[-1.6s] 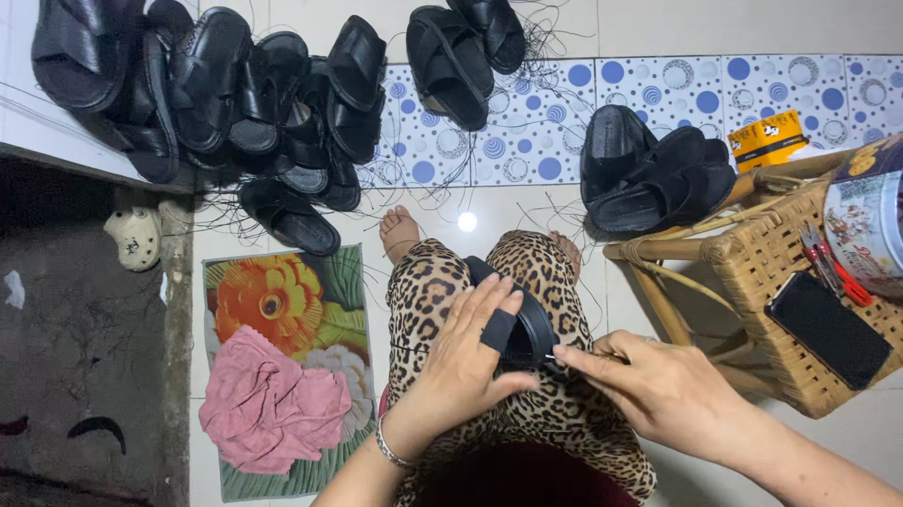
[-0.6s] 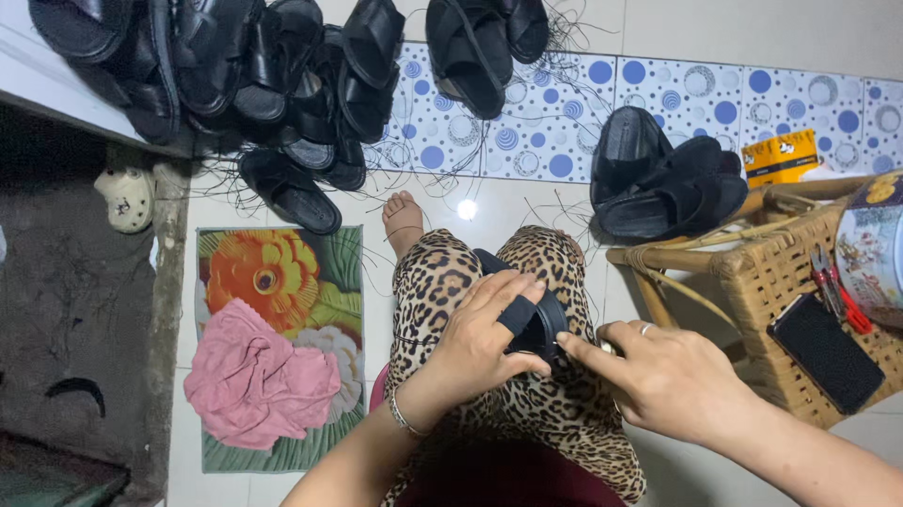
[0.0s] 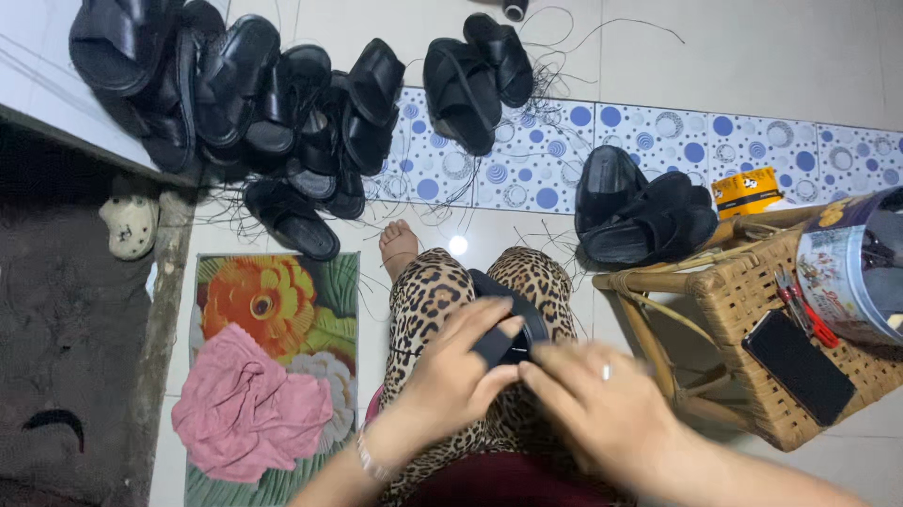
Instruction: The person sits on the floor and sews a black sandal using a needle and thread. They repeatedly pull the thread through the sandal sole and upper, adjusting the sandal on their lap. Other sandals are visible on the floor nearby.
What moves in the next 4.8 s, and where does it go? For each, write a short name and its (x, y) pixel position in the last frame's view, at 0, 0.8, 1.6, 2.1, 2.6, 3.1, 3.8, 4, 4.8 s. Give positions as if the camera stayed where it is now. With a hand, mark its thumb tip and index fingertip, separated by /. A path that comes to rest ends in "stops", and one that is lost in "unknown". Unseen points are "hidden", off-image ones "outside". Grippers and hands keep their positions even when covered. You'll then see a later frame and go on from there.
black cross-strap sandal: (514, 321) (526, 340) stops
left hand: (522, 375)/(517, 314) (540, 427)/(550, 426) (521, 471)/(507, 375) (490, 384)/(540, 389) (543, 424)/(564, 426) (511, 443)/(527, 380) (523, 397)/(549, 388) (561, 399)/(571, 391) (488, 361)/(460, 269)
right hand: (549, 396)/(529, 362) outside/(465, 479) (556, 407)/(521, 452) outside/(451, 408) (465, 490)/(472, 461) (533, 427)/(498, 442) (467, 490)/(479, 454) (459, 498)/(458, 449) (443, 475)/(436, 323)

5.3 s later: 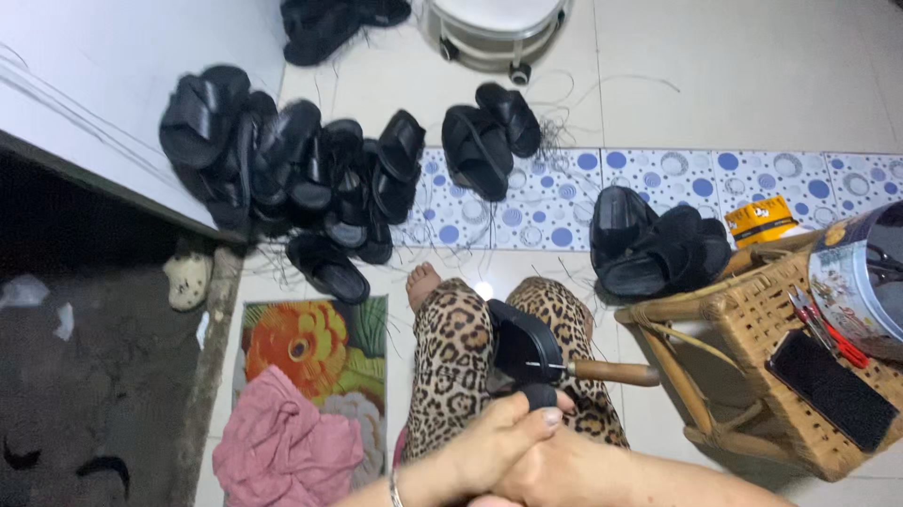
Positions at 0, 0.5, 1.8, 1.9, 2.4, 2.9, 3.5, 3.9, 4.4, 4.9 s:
wooden-handled sewing awl: (602, 372) (602, 372) (602, 372) (602, 372) (602, 372) (602, 372) (602, 372) (602, 372) (551, 366) (553, 366)
black sewing thread: (454, 370) (454, 370) (454, 370) (454, 370) (454, 370) (454, 370) (454, 370) (476, 372) (499, 373) (533, 368)
left hand: (551, 413)/(565, 400) (516, 385)/(497, 356) (503, 369)/(561, 383) (492, 376)/(545, 392) (474, 330)/(495, 280) (556, 424)/(573, 423) (516, 416)/(545, 414) (407, 388)/(431, 294) (515, 374)/(509, 383) (550, 380)/(520, 406)
right hand: (475, 498)/(461, 462) (518, 351)/(485, 371) (490, 475)/(511, 478) (505, 449)/(518, 452) outside/(443, 394) (484, 503)/(464, 488) (527, 362)/(516, 332) outside/(460, 419) (560, 387)/(561, 370) (566, 376)/(577, 370)

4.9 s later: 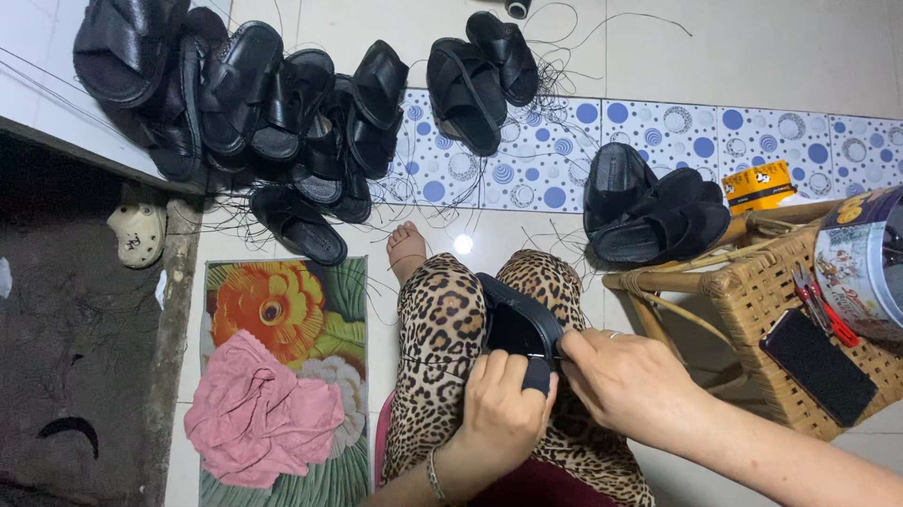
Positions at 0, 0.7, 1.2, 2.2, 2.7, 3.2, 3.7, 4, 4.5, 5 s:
wooden-handled sewing awl: (556, 358) (597, 364) (618, 365) (587, 405) (589, 396) (590, 388) (624, 366) (658, 323) (603, 366) (595, 357)
black sewing thread: (533, 358) (533, 364) (561, 364) (523, 375) (517, 365) (475, 357) (504, 352) (497, 348) hidden hidden
left hand: (555, 376)/(520, 403) (539, 380)/(538, 345) (537, 358)/(529, 311) (519, 372)/(516, 348) (500, 394)/(485, 401) (380, 315)/(398, 306) (461, 311)/(444, 293) (405, 331)/(411, 330) (456, 330)/(442, 300) (545, 379)/(522, 303)
right hand: (568, 366)/(580, 361) (592, 383)/(563, 349) (595, 366)/(584, 370) (545, 393)/(526, 373) (786, 271)/(789, 276) (576, 392)/(566, 385) (598, 313)/(586, 342) (640, 327)/(632, 266) (606, 385)/(560, 350) (621, 385)/(565, 351)

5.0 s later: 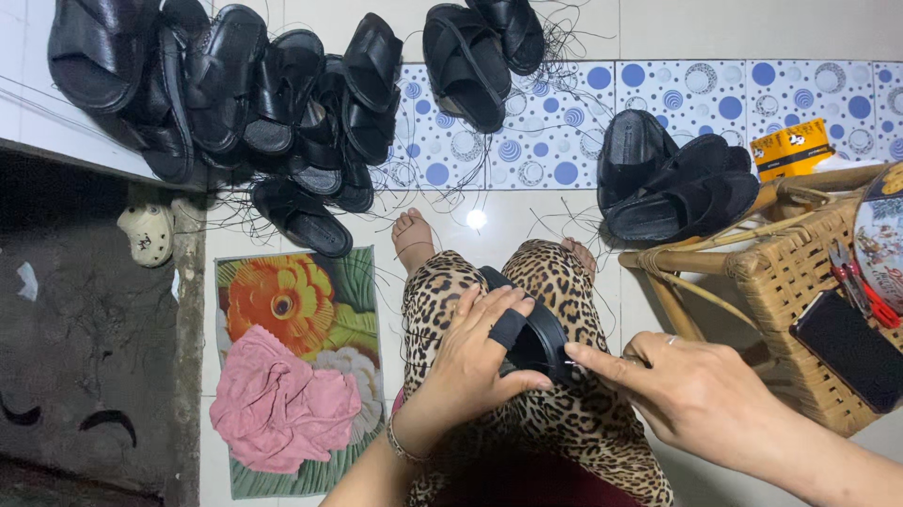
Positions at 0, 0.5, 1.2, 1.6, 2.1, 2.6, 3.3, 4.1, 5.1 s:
wooden-handled sewing awl: (607, 365) (618, 361) (551, 357) (572, 361) (571, 362) (676, 375) (642, 408) (632, 386) (604, 383)
black sewing thread: hidden hidden hidden (538, 376) (534, 372) (599, 364) (573, 384) (550, 376) (523, 365)
left hand: (554, 388)/(528, 306) (556, 384)/(529, 307) (552, 382)/(526, 312) (540, 413)/(533, 416) (519, 399)/(526, 401) (531, 364)/(535, 323) (512, 356)/(517, 332) (519, 380)/(526, 362) (493, 386)/(497, 385)
right hand: (636, 388)/(575, 356) (646, 388)/(570, 353) (581, 373)/(571, 347) (584, 378)/(569, 341) (590, 379)/(568, 347) (706, 411)/(637, 354) (601, 400)/(600, 404) (595, 382)/(595, 363) (785, 248)/(790, 251)

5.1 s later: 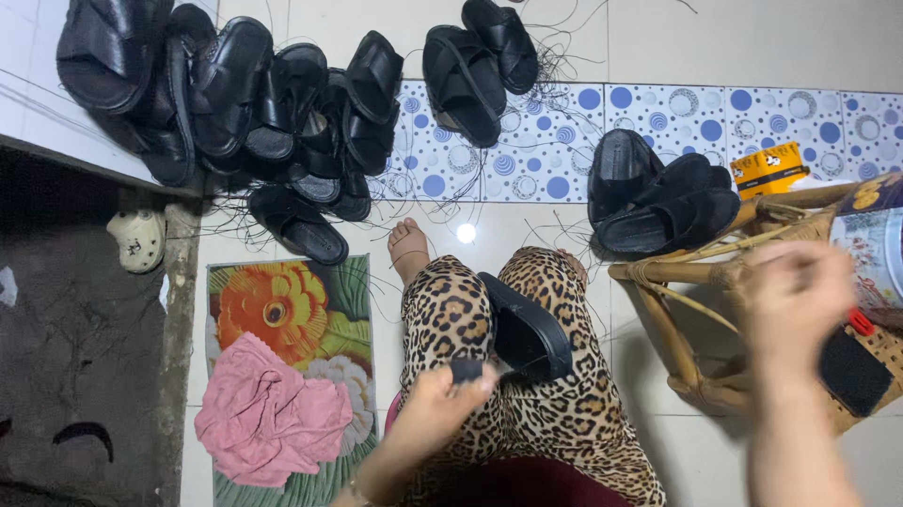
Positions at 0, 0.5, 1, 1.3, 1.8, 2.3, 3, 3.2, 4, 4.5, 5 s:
wooden-handled sewing awl: (599, 380) (587, 379) (615, 365) (637, 353) (643, 327) (601, 354) (600, 354) (600, 353) (606, 355) (553, 353) (556, 358)
black sewing thread: (519, 366) (519, 369) (486, 357) (568, 359) (432, 362) hidden hidden hidden hidden hidden (535, 372)
left hand: (492, 386)/(495, 385) (407, 330)/(446, 332) (382, 314)/(400, 335) (560, 384)/(543, 356) (324, 335)/(309, 343) (555, 390)/(522, 317) (558, 386)/(526, 312) (560, 385)/(526, 311) (559, 382)/(534, 314) (543, 377)/(527, 312) (536, 398)/(534, 390)
right hand: (762, 252)/(767, 255) (577, 388)/(564, 366) (591, 291)/(613, 331) (601, 334)/(591, 329) (626, 362)/(593, 310) (612, 374)/(565, 348) (612, 357)/(567, 351) (611, 357)/(565, 350) (626, 371)/(575, 350) (574, 363)/(585, 356) (591, 369)/(575, 351)

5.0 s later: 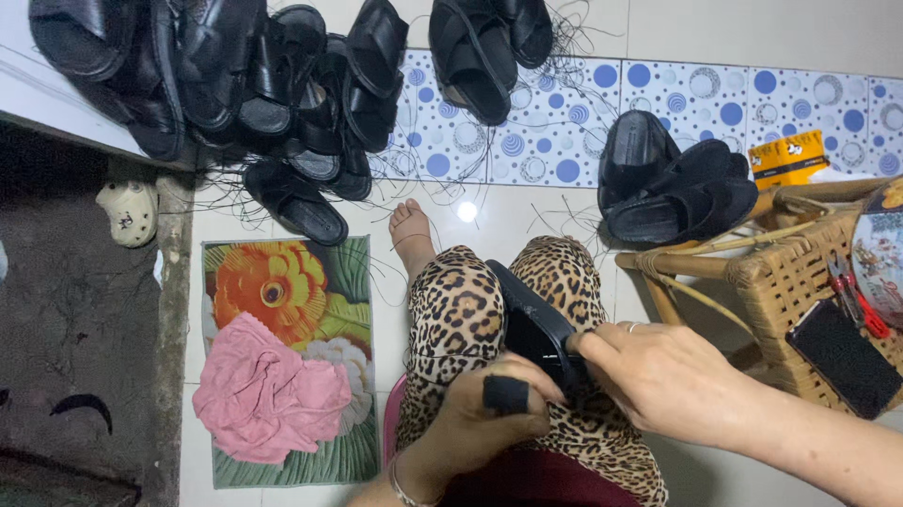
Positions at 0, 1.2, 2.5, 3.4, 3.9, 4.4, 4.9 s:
black cross-strap sandal: (538, 330) (542, 334) (536, 324) (536, 324) (536, 324) (529, 311) (530, 333)
wooden-handled sewing awl: (567, 358) (647, 398) (650, 398) (634, 326) hidden hidden hidden
black sewing thread: (547, 377) (559, 375) (587, 378) (577, 371) (485, 339) (563, 341) (428, 357)
left hand: (547, 404)/(546, 396) (524, 349)/(527, 324) (558, 406)/(526, 418) (546, 404)/(572, 404) (377, 289)/(398, 286) (535, 362)/(524, 313) (338, 355)/(322, 364)
right hand: (603, 372)/(587, 352) (602, 400)/(603, 422) (611, 375)/(582, 372) (623, 325)/(613, 283) (599, 347)/(573, 376) (586, 319)/(583, 355) (515, 327)/(512, 292)

